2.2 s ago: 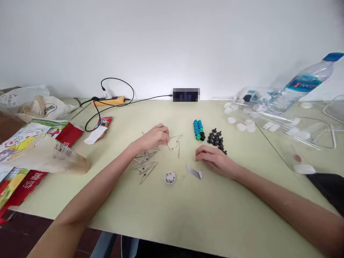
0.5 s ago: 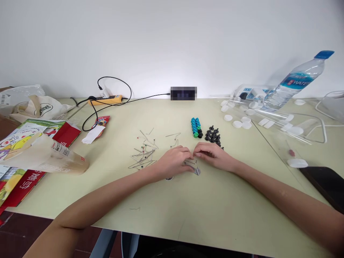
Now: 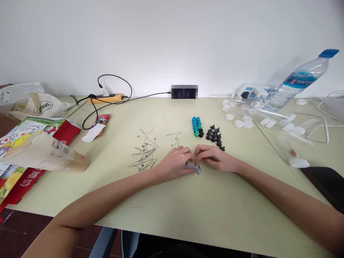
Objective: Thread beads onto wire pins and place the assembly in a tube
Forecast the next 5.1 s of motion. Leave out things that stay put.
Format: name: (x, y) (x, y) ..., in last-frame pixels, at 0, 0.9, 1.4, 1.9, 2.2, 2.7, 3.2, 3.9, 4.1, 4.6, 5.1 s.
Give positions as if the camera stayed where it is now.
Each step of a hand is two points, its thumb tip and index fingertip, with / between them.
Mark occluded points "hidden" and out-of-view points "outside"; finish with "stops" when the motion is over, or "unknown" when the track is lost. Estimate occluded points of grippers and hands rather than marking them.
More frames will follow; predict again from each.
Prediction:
left hand: (198, 172)/(193, 166) (196, 164)/(195, 156) (141, 131)/(145, 130) (150, 130)/(152, 135) (180, 130)/(180, 132) (193, 150)/(191, 143) (194, 171)/(192, 162) (196, 170)/(195, 168) (197, 171)/(196, 167) (139, 146)/(139, 149) (136, 153)/(135, 155)
right hand: (206, 159)/(197, 168) (202, 155)/(198, 163) (199, 150)/(196, 156) (199, 152)/(195, 157) (200, 145)/(193, 145) (196, 152)/(199, 157) (198, 158)/(197, 164) (202, 160)/(201, 170) (201, 159)/(200, 169) (197, 150)/(193, 152) (195, 150)/(191, 152)

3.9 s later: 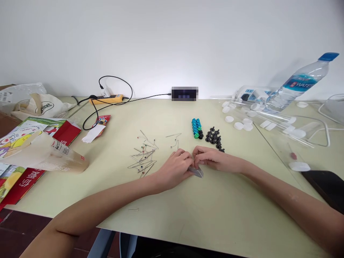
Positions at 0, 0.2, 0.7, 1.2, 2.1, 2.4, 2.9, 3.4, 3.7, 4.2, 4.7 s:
left hand: (195, 172)/(194, 170) (197, 173)/(195, 169) (138, 147)/(138, 150) (136, 154)/(135, 157) (163, 156)/(163, 160) (193, 161)/(188, 167) (195, 173)/(191, 168) (194, 172)/(196, 172) (191, 168)/(197, 172) (188, 166)/(198, 172) (144, 134)/(148, 133)
right hand: (201, 162)/(200, 172) (201, 161)/(199, 171) (196, 152)/(192, 153) stops

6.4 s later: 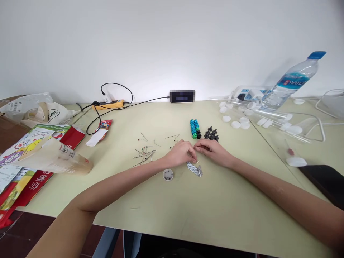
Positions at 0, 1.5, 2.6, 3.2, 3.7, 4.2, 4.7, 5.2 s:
left hand: (197, 161)/(198, 161) (191, 163)/(190, 156) (146, 136)/(149, 141) (193, 156)/(198, 159) (192, 172)/(192, 157) (195, 173)/(193, 163) stops
right hand: (197, 147)/(195, 152) (197, 148)/(195, 152) (197, 148)/(195, 152) (198, 147)/(195, 152) (203, 152)/(196, 159) (203, 159)/(198, 167) (200, 161)/(198, 168) (201, 183)/(195, 170)

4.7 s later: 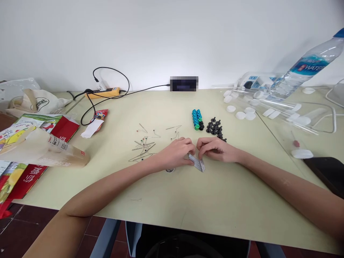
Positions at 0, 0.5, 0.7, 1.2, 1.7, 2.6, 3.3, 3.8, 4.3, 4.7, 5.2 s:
bunch of wire pins: (144, 146) (144, 146) (144, 146) (144, 146) (144, 146) (144, 143) (149, 136) (150, 138) stops
bunch of black plastic pieces: (215, 128) (215, 128) (215, 128) (215, 128) (215, 128) (215, 128) (215, 128) (213, 125) (209, 119) hidden hidden
left hand: (197, 165)/(195, 158) (196, 164)/(193, 156) (195, 164)/(193, 157) (161, 132)/(165, 132) (139, 175)/(134, 140) (140, 138)/(139, 123) (157, 146)/(160, 126) unknown
right hand: (204, 153)/(201, 161) (204, 175)/(197, 162) (202, 170)/(199, 162) (200, 167)/(197, 159) (182, 144)/(177, 129) (156, 156)/(149, 128) (192, 120)/(187, 106) (210, 129)/(216, 113) (213, 119)/(208, 117) (210, 117)/(205, 114) (208, 118)/(204, 119)

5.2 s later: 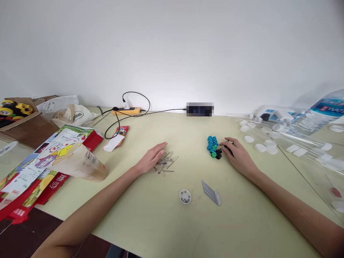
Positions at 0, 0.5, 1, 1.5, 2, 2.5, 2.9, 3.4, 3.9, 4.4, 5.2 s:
green bead: (213, 155) (213, 155) (213, 155) (213, 155) (213, 155) (213, 155) (210, 156) (197, 169) (190, 178) stops
bunch of wire pins: (166, 163) (166, 163) (163, 160) (160, 157) stops
left hand: (163, 152)/(168, 144) (173, 173)/(181, 159) (167, 160)/(175, 155) (179, 207)/(183, 184) (185, 211)/(187, 191) (183, 207)/(186, 191) (184, 210)/(188, 192) (185, 191)/(187, 178) (193, 184)/(194, 174) (172, 156)/(173, 155) (158, 145)/(160, 146)
right hand: (224, 148)/(219, 147) (223, 150)/(218, 149) (224, 150)/(218, 149) (223, 149)/(220, 150) (228, 146)/(224, 144) (218, 157)/(220, 151) (214, 157)/(213, 152) (202, 169)/(198, 168) (211, 179)/(216, 188) unknown

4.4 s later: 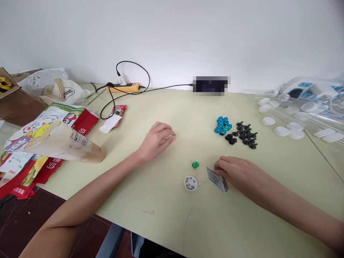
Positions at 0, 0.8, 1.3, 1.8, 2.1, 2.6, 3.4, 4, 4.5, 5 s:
bent wire pin with dark head: hidden hidden hidden hidden (174, 132) (199, 164) (196, 159) stops
left hand: (176, 139)/(177, 138) (160, 127)/(162, 128) (159, 130)/(162, 132) (158, 125)/(161, 127) (169, 130)/(167, 130) (195, 162)/(191, 160) (199, 170)/(201, 165) (185, 156)/(193, 151) (163, 135)/(166, 137) (160, 133)/(162, 137)

